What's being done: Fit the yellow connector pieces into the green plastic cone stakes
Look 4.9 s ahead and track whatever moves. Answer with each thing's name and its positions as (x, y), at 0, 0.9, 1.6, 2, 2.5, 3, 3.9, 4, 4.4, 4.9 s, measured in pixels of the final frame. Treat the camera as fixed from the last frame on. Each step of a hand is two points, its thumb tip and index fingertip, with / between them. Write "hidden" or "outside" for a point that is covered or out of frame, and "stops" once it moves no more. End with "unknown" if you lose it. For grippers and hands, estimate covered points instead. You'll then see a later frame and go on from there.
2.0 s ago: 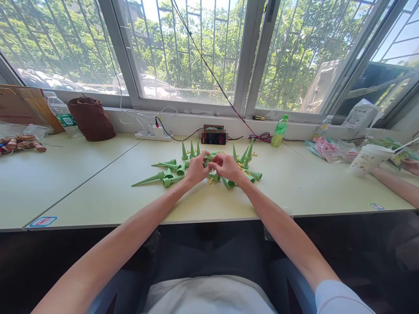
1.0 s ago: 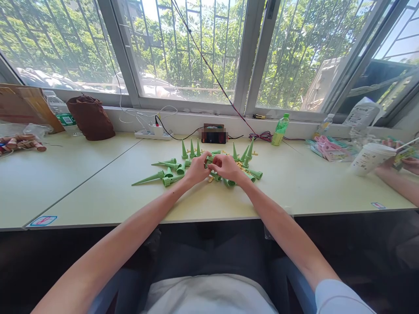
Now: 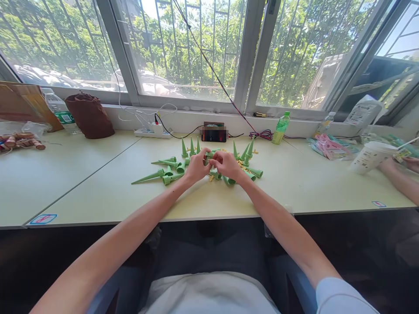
right hand: (209, 161)/(214, 164) (215, 153)/(220, 163) stops

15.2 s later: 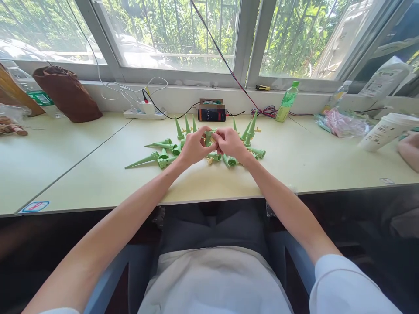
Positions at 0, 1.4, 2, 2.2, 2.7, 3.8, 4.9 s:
left hand: (216, 144)/(212, 137) (213, 144)/(211, 132) (212, 146)/(211, 135) (211, 147)/(211, 137) (210, 145)/(210, 137) (207, 146)/(209, 140) (210, 144)/(210, 138)
right hand: (211, 135)/(215, 143) (205, 135)/(210, 144) (204, 140)/(210, 148) (210, 143)/(210, 150) (207, 139)/(211, 149) (207, 143)/(209, 150) (204, 136)/(210, 147)

